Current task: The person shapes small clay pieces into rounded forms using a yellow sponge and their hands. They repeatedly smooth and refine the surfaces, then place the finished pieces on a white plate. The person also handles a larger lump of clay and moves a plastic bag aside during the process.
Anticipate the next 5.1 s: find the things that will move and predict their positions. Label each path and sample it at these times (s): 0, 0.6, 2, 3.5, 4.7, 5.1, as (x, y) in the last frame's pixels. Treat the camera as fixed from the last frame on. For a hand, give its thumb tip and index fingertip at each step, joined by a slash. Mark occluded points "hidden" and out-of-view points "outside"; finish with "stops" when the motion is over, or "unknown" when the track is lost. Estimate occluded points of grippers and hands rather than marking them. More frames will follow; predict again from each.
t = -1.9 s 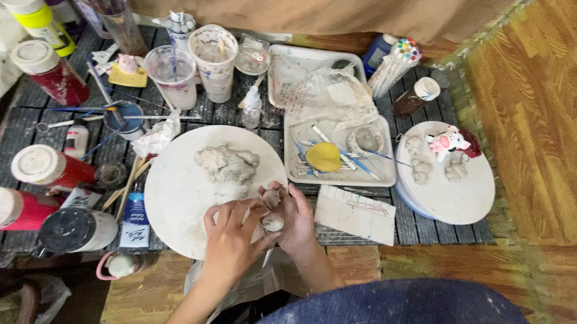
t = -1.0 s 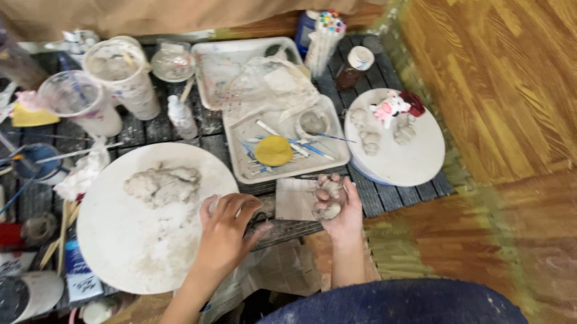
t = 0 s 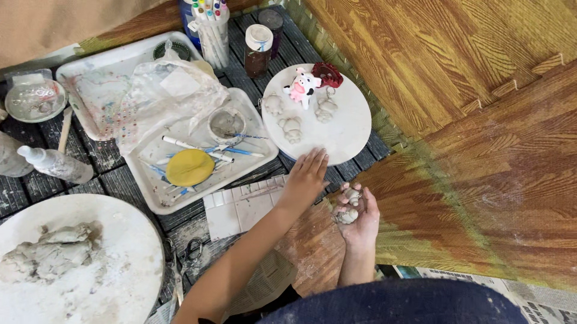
large lump of gray clay: (47, 254) (47, 254) (1, 276) (180, 101) (144, 102) (144, 102)
small rounded clay piece: (345, 215) (295, 215) (243, 237) (279, 194) (156, 251) (139, 259)
small knobbly clay piece: (351, 196) (290, 197) (225, 224) (270, 173) (127, 242) (126, 226)
clear plastic bag: (167, 99) (167, 99) (167, 99) (186, 105) (122, 117) (122, 117)
left hand: (325, 184)/(325, 156) (195, 254)/(191, 239) (47, 275)/(13, 256) (194, 119)/(176, 89) (110, 294)/(82, 278) (105, 290)/(96, 276)
right hand: (368, 189)/(359, 189) (300, 186)/(290, 189) (224, 213)/(216, 223) (272, 156)/(262, 162) (104, 233)/(93, 245) (99, 233)/(92, 227)

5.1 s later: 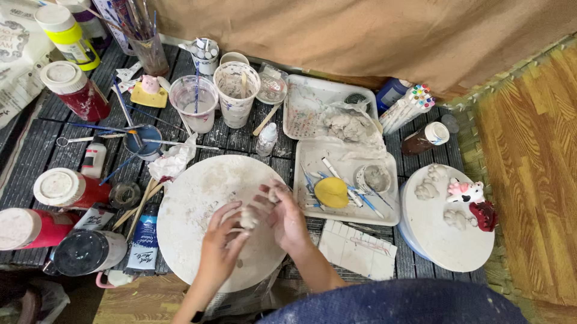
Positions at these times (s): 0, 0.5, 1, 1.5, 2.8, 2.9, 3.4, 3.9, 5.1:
large lump of gray clay: (348, 125) (348, 125) (348, 125) (348, 125) (348, 125) (348, 125) (360, 132) (355, 130) (322, 169)
small rounded clay piece: (248, 219) (191, 200) (211, 204) hidden hidden (195, 211) stops
small knobbly clay piece: (274, 194) (271, 192) (251, 204) (246, 202) stops
clear plastic bag: (346, 131) (346, 131) (346, 131) (359, 134) (349, 136) (349, 135) (355, 139) (354, 134) (331, 182)
left hand: (253, 232)/(252, 218) (193, 214)/(183, 202) (213, 217)/(199, 200) (246, 183)/(242, 163) (321, 150)/(323, 142) (329, 139)/(323, 121) (337, 142)/(332, 133) (334, 136)/(320, 115) (299, 174)/(296, 169)
right hand: (278, 192)/(271, 183) (261, 202)/(263, 186) (243, 214)/(251, 193) (320, 130)/(325, 125) (357, 124)/(368, 121) (360, 121)/(368, 120) (354, 134)/(368, 120) (353, 126)/(364, 114) (340, 170)/(345, 156)

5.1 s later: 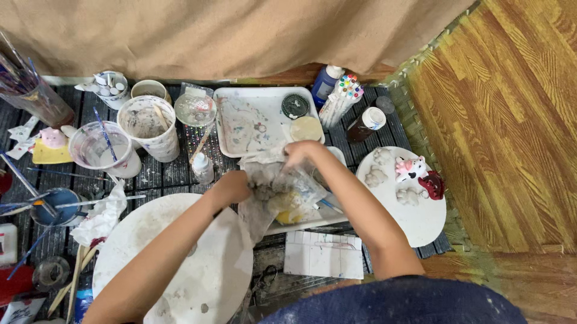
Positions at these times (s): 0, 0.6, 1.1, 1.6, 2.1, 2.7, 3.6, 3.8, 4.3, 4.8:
paint-stained white tray: (267, 121) (267, 121) (267, 121) (267, 121) (267, 121) (267, 121) (261, 117) (262, 115) (265, 109) (257, 102)
round beige sponge: (306, 130) (306, 130) (306, 130) (297, 134) (305, 124) (313, 150) stops
dark green round lid: (295, 106) (295, 106) (295, 106) (295, 106) (295, 106) (295, 106) (292, 103) (284, 101) (311, 107) (326, 118)
white paper square: hidden hidden hidden hidden hidden (294, 131) (280, 113) (272, 114) (299, 116) (313, 125)
left hand: (245, 190)/(242, 186) (246, 140)/(244, 137) (225, 179)/(229, 169) (241, 172)/(245, 165) (256, 161)/(258, 155) (254, 140)/(250, 132) (226, 128)/(214, 119) (224, 127)/(209, 118) (219, 120)/(203, 111) (223, 101)/(199, 92)
right hand: (284, 174)/(287, 158) (264, 126)/(261, 122) (223, 109)/(227, 107) (289, 128)/(295, 117) (310, 125)/(309, 113) (303, 136)/(313, 118) (286, 123)/(304, 99) (279, 119)/(298, 88) (307, 115)/(309, 111) (325, 123)/(324, 120)

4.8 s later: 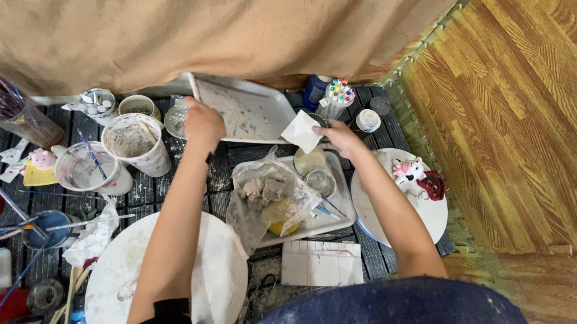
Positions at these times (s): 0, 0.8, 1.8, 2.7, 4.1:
paint-stained white tray: (245, 112) (216, 148) (7, 187) (125, 159) (129, 163)
white tray holding sculpting tools: (295, 198) (295, 198) (295, 198) (297, 196) (267, 122)
dark green round lid: (315, 124) (361, 142) (228, 144) hidden hidden
white paper square: (303, 131) (340, 146) (220, 156) hidden hidden
left hand: (210, 113)/(186, 105) (138, 175)/(127, 176) outside (44, 270)/(32, 255) (62, 261)/(45, 249)
right hand: (315, 129)/(313, 126) (359, 146)/(354, 136) (229, 146)/(236, 138) (329, 244)/(327, 234) (288, 153)/(289, 151)

